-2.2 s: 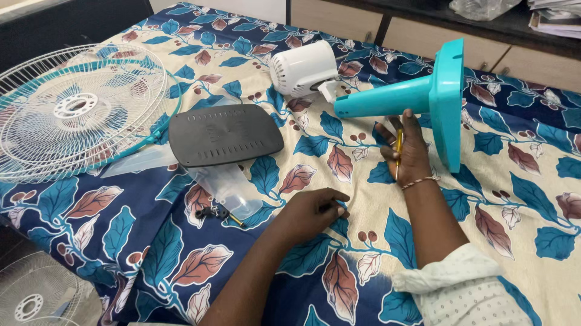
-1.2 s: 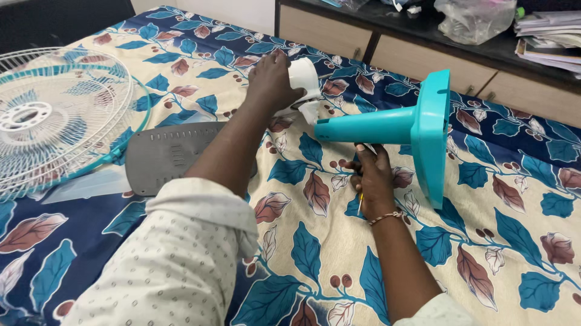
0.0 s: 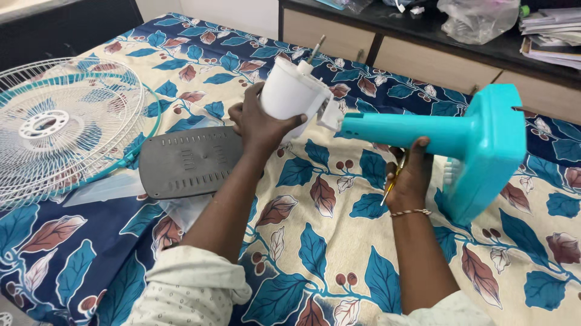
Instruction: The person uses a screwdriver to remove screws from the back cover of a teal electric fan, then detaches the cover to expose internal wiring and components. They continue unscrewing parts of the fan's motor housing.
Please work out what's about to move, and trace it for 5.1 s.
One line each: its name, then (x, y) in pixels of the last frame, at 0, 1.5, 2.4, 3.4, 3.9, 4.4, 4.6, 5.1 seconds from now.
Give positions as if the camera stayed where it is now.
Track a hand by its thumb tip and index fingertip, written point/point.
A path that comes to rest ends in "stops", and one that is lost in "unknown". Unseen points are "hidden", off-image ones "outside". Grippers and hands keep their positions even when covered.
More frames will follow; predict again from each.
white fan motor housing: (292, 93) (311, 136) (299, 120) (305, 128) (298, 134) stops
teal fan stand: (458, 140) (468, 128) (467, 140) stops
yellow screwdriver: (392, 182) (410, 183) (337, 107) (351, 90) (323, 73) (322, 72) (318, 77) (298, 98)
left hand: (304, 123)/(261, 89) (318, 156)/(284, 115) (314, 152)/(270, 110) (294, 95)/(291, 94) (294, 99)/(295, 96) stops
right hand: (430, 140)/(415, 134) (453, 137)/(427, 139) (326, 93)/(332, 66) (373, 60)/(370, 53) (341, 48)/(323, 77) (336, 47)/(319, 78) (328, 55)/(317, 83) (319, 45)/(305, 68)

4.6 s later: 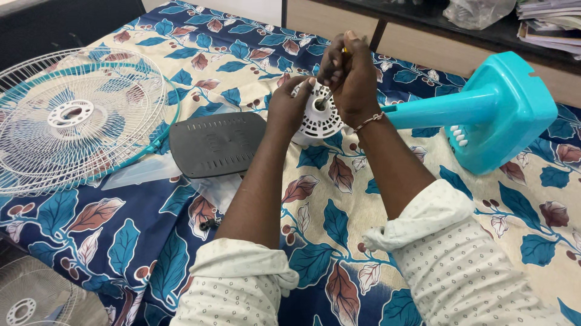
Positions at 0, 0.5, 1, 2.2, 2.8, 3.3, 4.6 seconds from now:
yellow screwdriver: (343, 56) (321, 78) (323, 45) (334, 62) (323, 68) (317, 56) (315, 66)
right hand: (354, 34)/(342, 62) (344, 25)/(327, 49) (312, 47)/(320, 18) (329, 49)/(333, 29) (318, 64)/(314, 27) (300, 59)/(317, 50) (311, 67)/(305, 31)

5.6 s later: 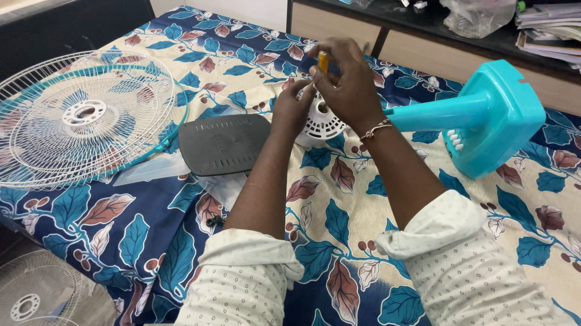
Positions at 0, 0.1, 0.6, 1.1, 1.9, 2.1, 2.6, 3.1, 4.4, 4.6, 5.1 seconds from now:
yellow screwdriver: (322, 66) (329, 74) (339, 72) (338, 71) (330, 73) (333, 72) (337, 68) (338, 73) (346, 71) (344, 72) (343, 75)
right hand: (314, 73)/(317, 53) (305, 78)/(321, 52) (329, 60)/(341, 43) (338, 67)/(334, 46) (329, 67)/(320, 43) (320, 73)/(324, 48) (319, 72)/(330, 47) (340, 68)/(334, 48) (345, 70)/(359, 36) (341, 71)/(346, 39) (338, 76)/(341, 49)

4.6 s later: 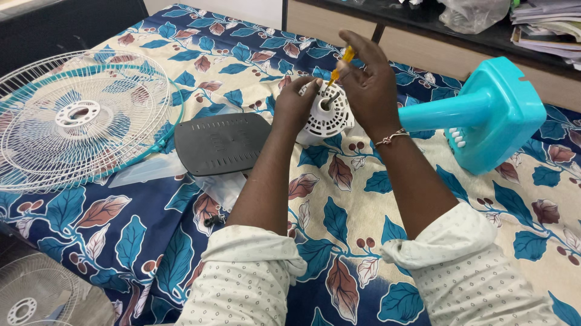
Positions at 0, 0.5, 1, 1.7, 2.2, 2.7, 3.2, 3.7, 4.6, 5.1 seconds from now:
yellow screwdriver: (341, 65) (341, 68) (341, 65) (337, 64) (370, 65) (336, 84) (336, 85) (339, 96) (343, 117) (288, 172)
right hand: (339, 65)/(343, 31) (335, 69)/(338, 42) (341, 58)/(342, 35) (331, 64)/(339, 40) (360, 57)/(361, 39) (321, 94)/(327, 86) (329, 93)/(322, 82) (328, 91)/(322, 83) (333, 118)/(336, 114) (286, 179)/(286, 175)

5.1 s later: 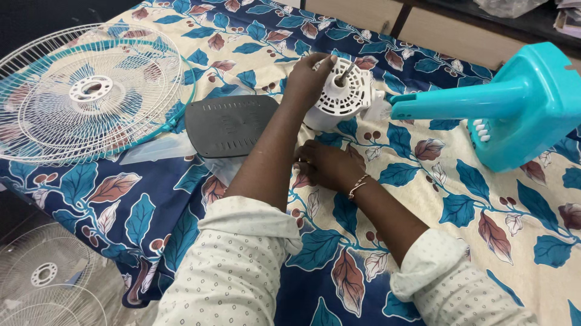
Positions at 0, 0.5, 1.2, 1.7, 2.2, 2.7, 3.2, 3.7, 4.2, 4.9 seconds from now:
yellow screwdriver: (300, 160) (326, 135) (382, 50) (375, 55) (371, 53) (373, 57) (377, 55) (375, 54) (371, 52) (369, 52)
right hand: (299, 168)/(299, 163) (329, 142)/(323, 129) (390, 37)/(400, 17) (374, 45)/(387, 23) (358, 43)/(388, 31) (368, 45)/(377, 26) (365, 36)/(394, 29) (372, 44)/(380, 22) (366, 47)/(373, 19) (367, 51)/(370, 17)

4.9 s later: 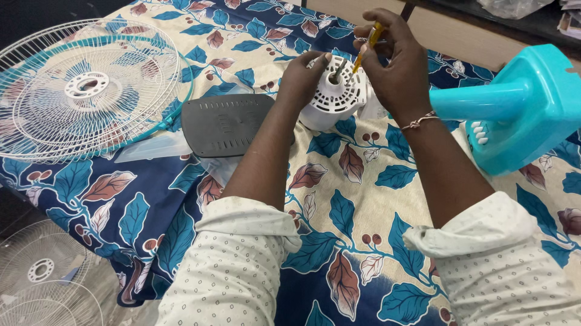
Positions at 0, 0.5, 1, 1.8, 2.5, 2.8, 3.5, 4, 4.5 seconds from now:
right hand: (364, 48)/(367, 14) (367, 41)/(375, 9) (358, 44)/(365, 11) (359, 50)/(363, 16) (367, 43)/(371, 12) (343, 58)/(361, 25) (352, 49)/(354, 17) (338, 49)/(346, 23) (366, 39)/(369, 6)

